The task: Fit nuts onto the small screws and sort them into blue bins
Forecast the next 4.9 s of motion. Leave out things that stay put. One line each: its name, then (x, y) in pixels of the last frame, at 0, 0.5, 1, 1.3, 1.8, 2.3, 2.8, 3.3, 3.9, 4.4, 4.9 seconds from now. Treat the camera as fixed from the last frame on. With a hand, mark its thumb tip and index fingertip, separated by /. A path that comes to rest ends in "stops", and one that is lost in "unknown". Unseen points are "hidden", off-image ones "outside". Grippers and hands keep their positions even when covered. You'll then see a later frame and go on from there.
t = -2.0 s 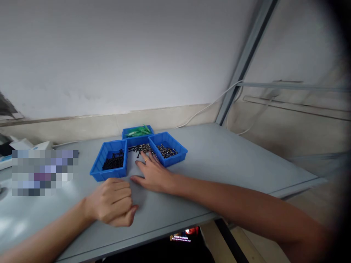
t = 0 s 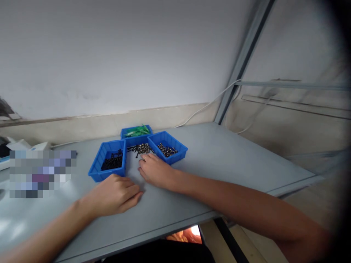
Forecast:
left hand: (140, 195)/(133, 200) (140, 194)/(133, 198) (138, 190)/(131, 195) (138, 182)/(131, 186) (136, 180)/(134, 183) (136, 180)/(134, 184) (134, 179)/(135, 180) (134, 180)/(133, 183) (138, 181)/(134, 180) (135, 180)/(135, 178) (135, 178)/(134, 177)
right hand: (141, 170)/(143, 169) (148, 165)/(144, 172) (142, 174)/(143, 177) (140, 177)/(143, 177) (137, 176)/(140, 177) (142, 175)/(146, 181) (139, 176)/(142, 179) (141, 176)/(143, 181) (139, 173)/(146, 183) (138, 174)/(145, 182) (139, 174)/(140, 179)

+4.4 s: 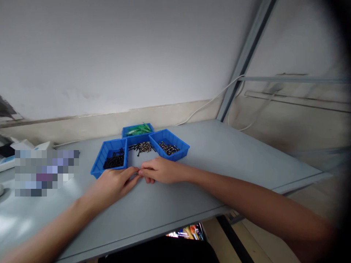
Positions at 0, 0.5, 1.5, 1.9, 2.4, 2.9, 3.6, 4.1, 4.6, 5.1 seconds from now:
left hand: (137, 179)/(137, 177) (137, 177)/(136, 176) (137, 178)/(135, 176) (136, 179)/(133, 180) (136, 178)/(133, 179) (136, 178)/(133, 180) stops
right hand: (140, 173)/(147, 181) (141, 173)/(142, 178) (144, 176)/(141, 176) (141, 174)/(142, 177) (141, 173)/(144, 180) (140, 175)/(142, 177) (140, 173)/(145, 182) (139, 175)/(145, 182) (139, 177)/(143, 182) (139, 181)/(140, 176)

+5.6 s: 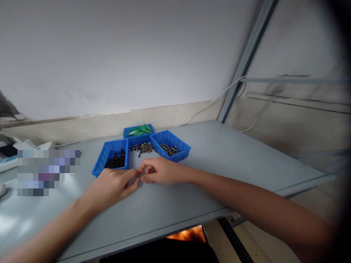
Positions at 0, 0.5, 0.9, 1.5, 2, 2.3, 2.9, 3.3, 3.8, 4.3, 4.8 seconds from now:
left hand: (137, 180)/(136, 180) (136, 178)/(131, 182) (137, 179)/(133, 180) (137, 178)/(134, 179) (140, 173)/(141, 179) (139, 175)/(139, 176) (138, 180)/(142, 178) (136, 177)/(137, 177) (136, 177)/(136, 178) (137, 178)/(137, 179) (134, 174)/(135, 176)
right hand: (142, 181)/(142, 177) (141, 178)/(141, 177) (141, 177)/(142, 179) (142, 177)/(145, 181) (143, 178)/(145, 177) (143, 173)/(145, 176) (146, 178)/(147, 182) (146, 177)/(149, 177) (153, 157)/(155, 158) (151, 157)/(150, 158) (143, 175)/(143, 171)

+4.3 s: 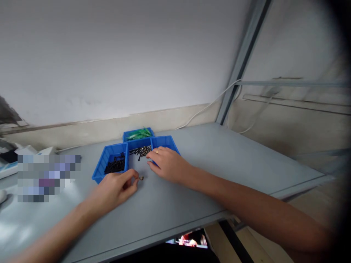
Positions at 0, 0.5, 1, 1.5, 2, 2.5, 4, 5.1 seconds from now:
small black screw: (139, 178) (138, 173) (159, 147) hidden hidden hidden hidden hidden
small silver nut: (141, 178) (141, 173) (158, 146) hidden hidden hidden hidden hidden
small black screw: (139, 158) (139, 158) (139, 158) (139, 158) (137, 158) (140, 181) (138, 182) (139, 178)
left hand: (136, 182)/(137, 183) (134, 178)/(134, 180) (140, 191)/(138, 195) (139, 192)/(136, 197) (140, 193)/(136, 198) (138, 189)/(133, 196) (134, 183)/(132, 188) (137, 184)/(136, 187)
right hand: (150, 161)/(150, 161) (142, 179)/(143, 175) (157, 148)/(161, 150) (143, 158)/(143, 158) (141, 164)/(140, 166) (148, 181)/(143, 185) (140, 184)/(144, 187) (143, 182)/(146, 184)

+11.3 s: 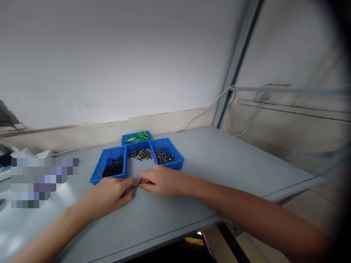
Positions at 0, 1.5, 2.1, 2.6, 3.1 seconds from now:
left hand: (132, 189)/(128, 194) (136, 189)/(139, 191) (134, 190)/(133, 192) (136, 190)/(133, 195) (138, 190)/(136, 193)

